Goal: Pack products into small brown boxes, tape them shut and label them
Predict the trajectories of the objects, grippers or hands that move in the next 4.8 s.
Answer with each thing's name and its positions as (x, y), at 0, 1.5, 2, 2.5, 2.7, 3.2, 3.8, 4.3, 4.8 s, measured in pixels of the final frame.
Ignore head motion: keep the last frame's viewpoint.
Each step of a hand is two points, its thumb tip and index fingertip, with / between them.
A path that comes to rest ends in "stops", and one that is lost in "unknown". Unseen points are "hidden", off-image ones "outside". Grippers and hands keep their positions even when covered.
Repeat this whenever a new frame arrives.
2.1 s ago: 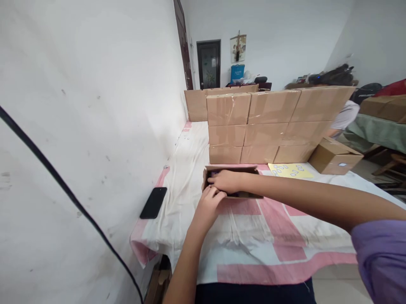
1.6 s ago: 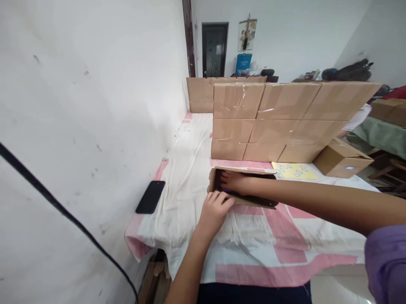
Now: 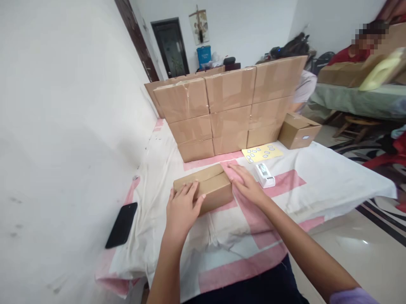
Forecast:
right hand: (236, 175)/(231, 163) (268, 178)/(272, 178) (269, 181)/(268, 185) unknown

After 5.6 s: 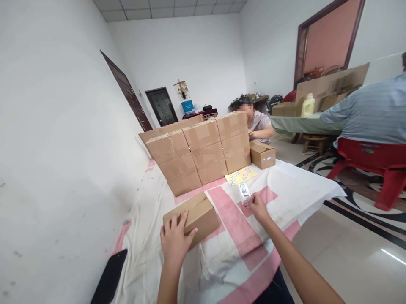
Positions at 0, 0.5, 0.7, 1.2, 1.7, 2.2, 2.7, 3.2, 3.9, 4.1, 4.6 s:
strip of clear tape: hidden (245, 209) (220, 202) (192, 200) (192, 201) (194, 202) (195, 202) (200, 204) stops
right hand: (248, 201)/(253, 202) (242, 203)/(252, 203) (220, 203)/(230, 201) (194, 199)/(201, 192) (197, 204)/(201, 198) (201, 203)/(195, 195) (197, 203)/(196, 190) (216, 179)/(218, 182) (237, 186)/(233, 184) stops

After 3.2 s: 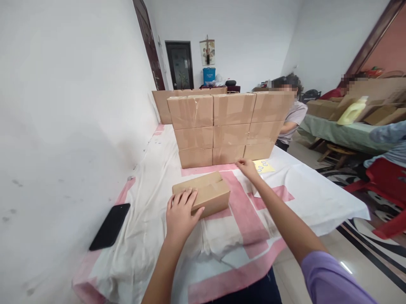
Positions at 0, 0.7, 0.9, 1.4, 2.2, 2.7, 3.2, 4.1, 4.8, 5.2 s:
small blue-edged label sticker: hidden hidden hidden hidden hidden hidden (247, 168) (227, 189) (227, 188) (224, 190)
right hand: (235, 163)/(235, 167) (249, 176)/(246, 173) (250, 176)/(246, 174) (250, 176)/(245, 173) (249, 176)/(244, 174) (244, 172)/(245, 171) (248, 170)/(244, 166) (226, 192)/(225, 189) (225, 191)/(224, 187) (224, 194)/(220, 180)

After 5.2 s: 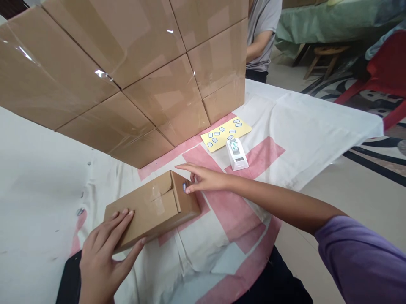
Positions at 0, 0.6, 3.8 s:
right hand: (185, 194)/(175, 174) (183, 186)/(180, 184) (187, 195)/(188, 192)

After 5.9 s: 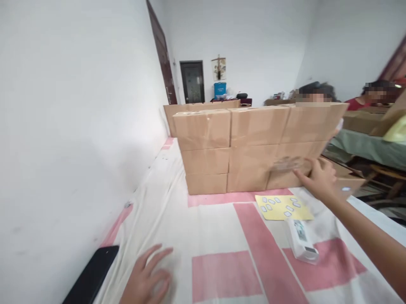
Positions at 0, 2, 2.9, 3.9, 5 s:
small brown cardboard box: (339, 179) (329, 178) stops
small brown cardboard box: hidden (165, 154) outside outside (212, 296)
yellow snack carton: hidden (148, 160) outside (215, 290) (202, 266)
left hand: (164, 277)/(166, 279) (158, 168)/(146, 163) outside/(149, 251) (196, 302)/(191, 267) (183, 290)/(176, 268)
right hand: (294, 169)/(304, 160) (156, 154)/(159, 151) (254, 288)/(235, 286) outside outside

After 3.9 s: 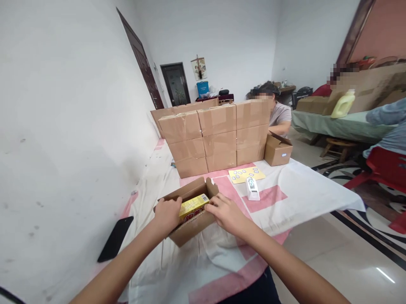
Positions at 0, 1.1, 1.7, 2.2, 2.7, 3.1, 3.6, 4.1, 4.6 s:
small brown cardboard box: (190, 215) (190, 210) (187, 207) (186, 206) (190, 207) (192, 206) (194, 207) stops
left hand: (183, 217)/(180, 204) (178, 219)/(172, 210) (182, 216)/(177, 208) (183, 217)/(177, 206) (172, 224)/(168, 208) (172, 208)/(167, 188) (188, 214)/(184, 198) stops
right hand: (217, 211)/(206, 210) (217, 210)/(205, 209) (216, 208)/(206, 209) (215, 210)/(204, 209) (210, 203)/(208, 195) (212, 198)/(211, 182) (261, 184)/(257, 187) unknown

